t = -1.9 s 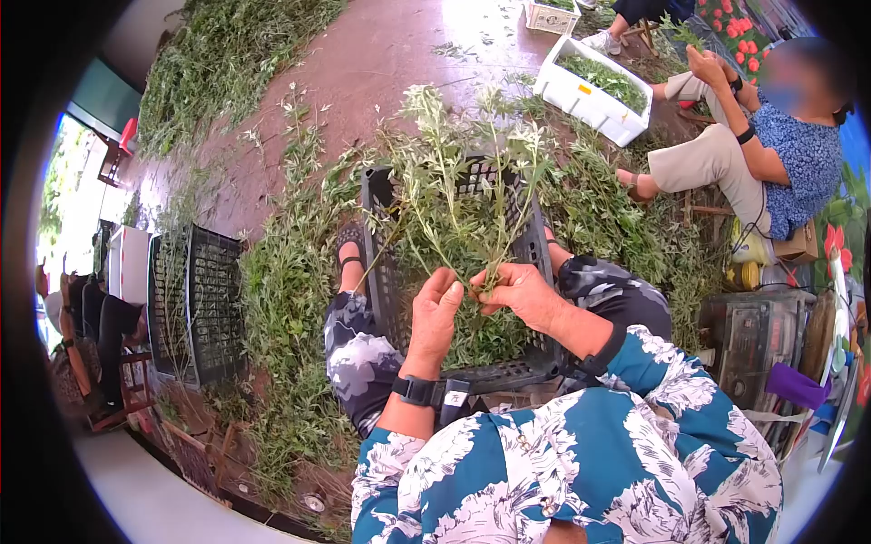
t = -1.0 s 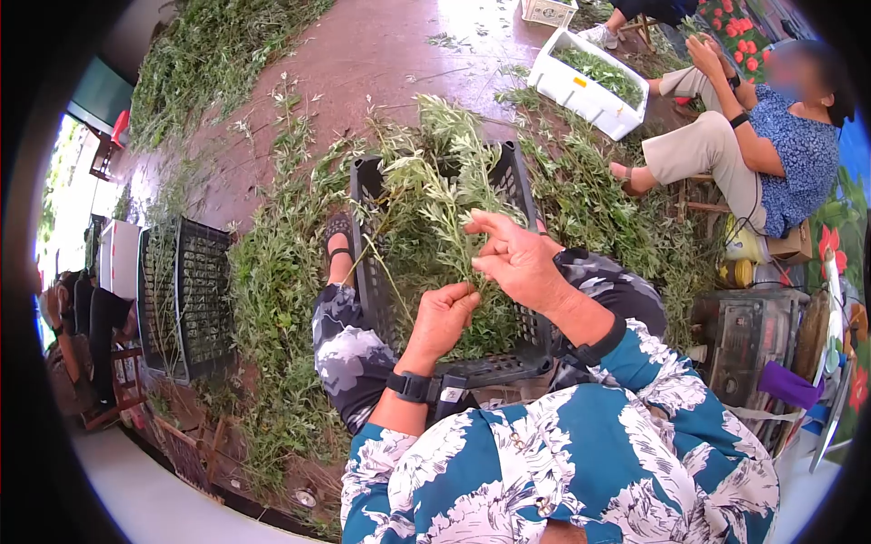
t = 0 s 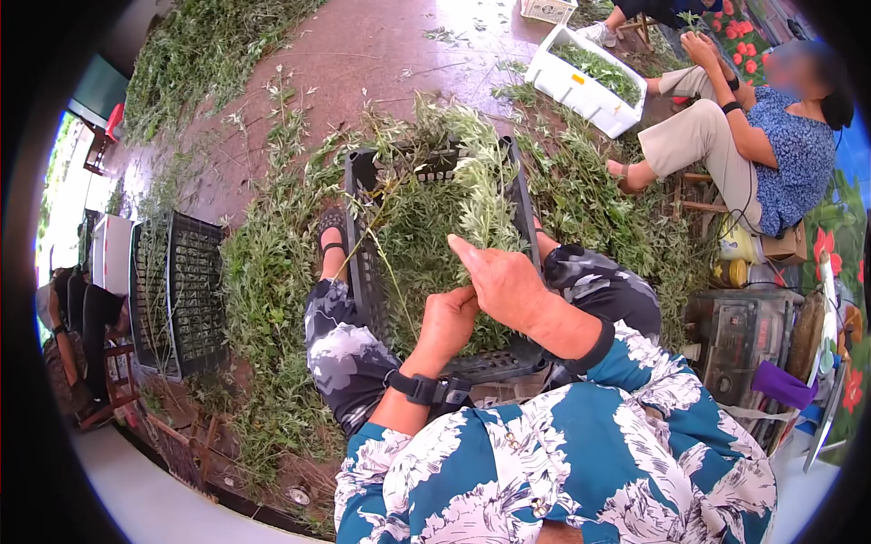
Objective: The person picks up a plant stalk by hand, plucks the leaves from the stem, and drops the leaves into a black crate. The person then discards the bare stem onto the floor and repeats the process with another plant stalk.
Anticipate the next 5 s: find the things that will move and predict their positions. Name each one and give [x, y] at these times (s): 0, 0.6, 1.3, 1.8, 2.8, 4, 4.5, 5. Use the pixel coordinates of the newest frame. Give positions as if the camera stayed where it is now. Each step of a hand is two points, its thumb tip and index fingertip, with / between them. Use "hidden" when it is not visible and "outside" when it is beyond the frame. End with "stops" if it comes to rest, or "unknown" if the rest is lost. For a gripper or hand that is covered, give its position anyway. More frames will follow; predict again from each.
branched leafy plant stalk: [479, 238] [465, 234] [482, 245] [476, 247] [471, 256] [485, 256] [493, 257] [493, 256]
left hand: [476, 299]/[479, 293] [472, 292]/[475, 297] [488, 313]/[490, 316] [484, 306]/[489, 305] [478, 296]/[486, 299] [493, 309]/[497, 309] stops
right hand: [476, 278]/[457, 235] [482, 255]/[472, 225] [497, 254]/[482, 203] [491, 268]/[471, 236] [502, 292]/[453, 253] [504, 226]/[499, 191] [500, 236]/[495, 193] [500, 236]/[496, 197]

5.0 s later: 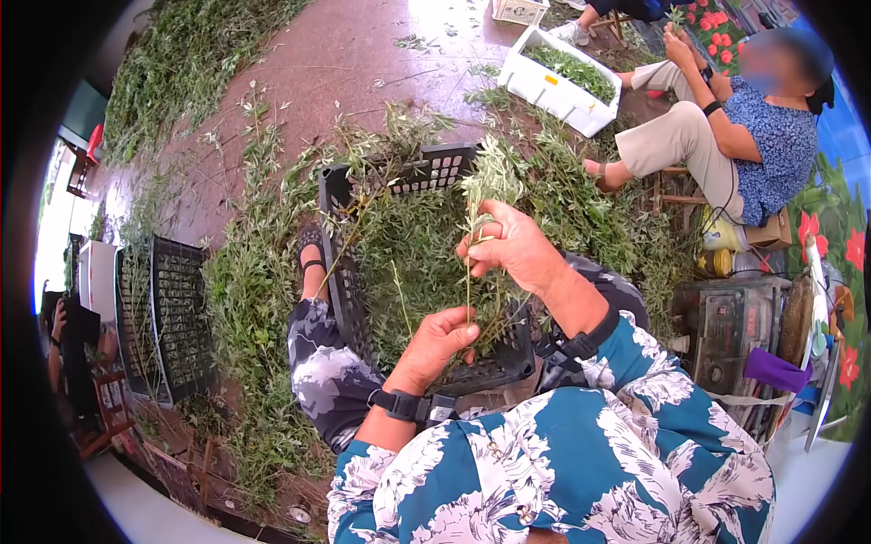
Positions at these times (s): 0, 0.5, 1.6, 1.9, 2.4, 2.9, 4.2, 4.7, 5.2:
left hand: [477, 326]/[482, 323] [469, 326]/[480, 327] [478, 328]/[478, 341] [479, 328]/[476, 341] [478, 329]/[480, 339] [476, 328]/[480, 337] [488, 335]/[480, 350] [473, 331]/[476, 341] [476, 334]/[478, 341]
right hand: [475, 249]/[470, 208] [478, 257]/[462, 212] [481, 240]/[481, 200] [481, 243]/[479, 201] [490, 235]/[488, 196] [478, 245]/[468, 205] [479, 238]/[468, 197] [499, 212]/[490, 177] [490, 221]/[482, 193]

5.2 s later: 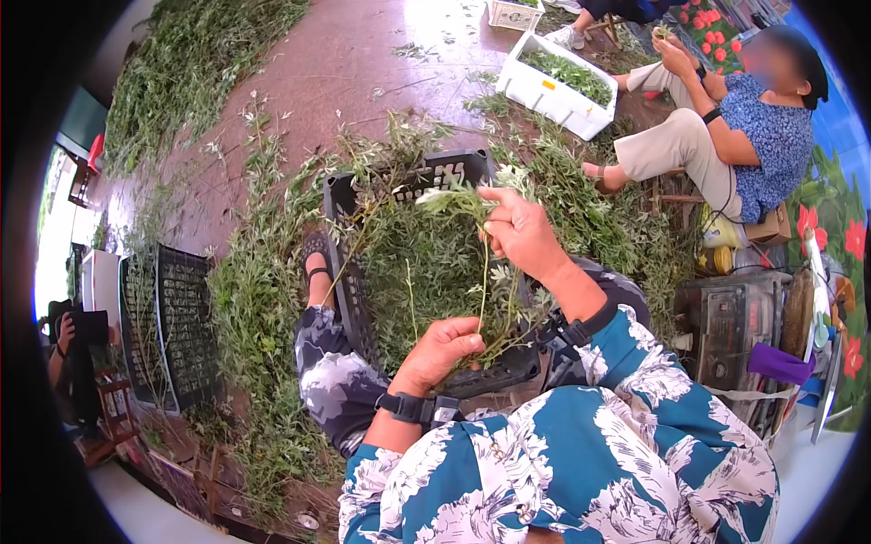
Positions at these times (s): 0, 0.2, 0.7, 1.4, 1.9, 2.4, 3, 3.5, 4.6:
branched leafy plant stalk: [485, 276] [497, 285] [472, 276] [482, 278] [474, 311] [477, 318] [473, 315] [474, 306] [470, 308]
left hand: [480, 335]/[482, 343] [486, 350]/[490, 350] [477, 326]/[485, 322] [480, 324]/[465, 301] [446, 308]/[443, 282] [437, 313]/[432, 289] [432, 304]/[431, 295] [423, 301]/[418, 288] [411, 296]/[401, 285]
right hand: [491, 226]/[483, 199] [498, 216]/[486, 189] [480, 239]/[462, 203] [479, 246]/[471, 207] [462, 306]/[433, 272] [462, 313]/[432, 282] [455, 305]/[436, 274] [460, 290]/[443, 260] [462, 293]/[446, 256]

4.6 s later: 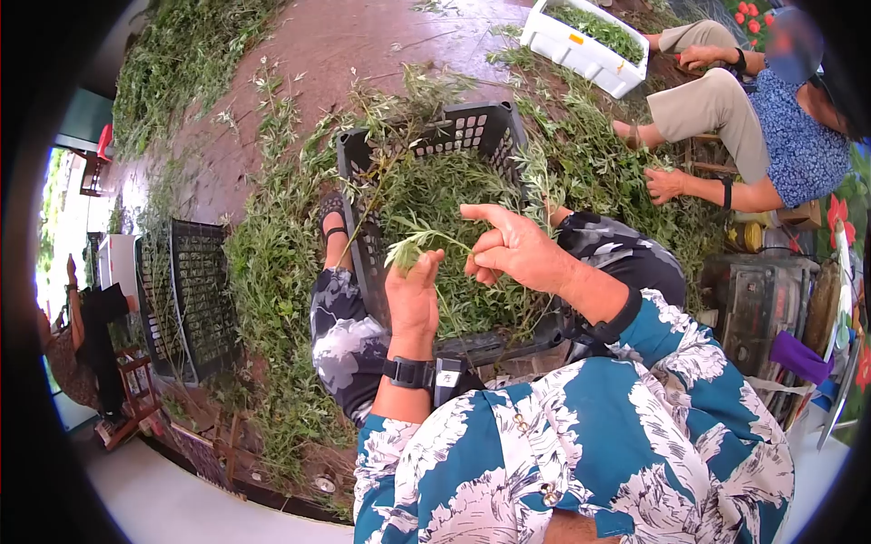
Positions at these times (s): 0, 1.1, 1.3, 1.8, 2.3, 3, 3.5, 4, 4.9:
branched leafy plant stalk: [493, 272] [495, 280] [496, 278] [498, 280] [502, 281] [514, 266] [498, 271] [493, 271] [499, 258]
left hand: [428, 258]/[419, 246] [403, 257]/[395, 248] [433, 258]/[419, 243] [420, 256]/[420, 246] [401, 256]/[397, 248] [457, 267]/[438, 242] [516, 302]/[513, 286] [477, 272]/[488, 274] [514, 307]/[512, 299]
right hand: [484, 257]/[467, 215] [488, 274]/[461, 226] [487, 268]/[465, 221] [486, 277]/[459, 231] [499, 271]/[463, 232] [504, 219]/[498, 179] [486, 226]/[482, 184] [485, 229]/[480, 187] [492, 199]/[494, 149]

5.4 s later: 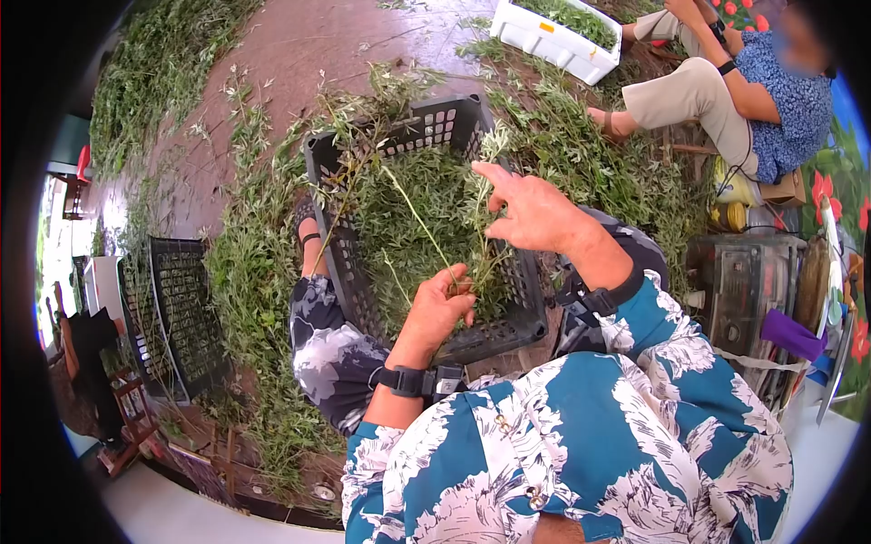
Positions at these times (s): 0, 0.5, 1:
left hand: [473, 299]/[465, 267] [468, 298]/[458, 263] [464, 290]/[449, 260]
right hand: [497, 227]/[480, 162] [490, 228]/[453, 186] [500, 179]/[493, 142]

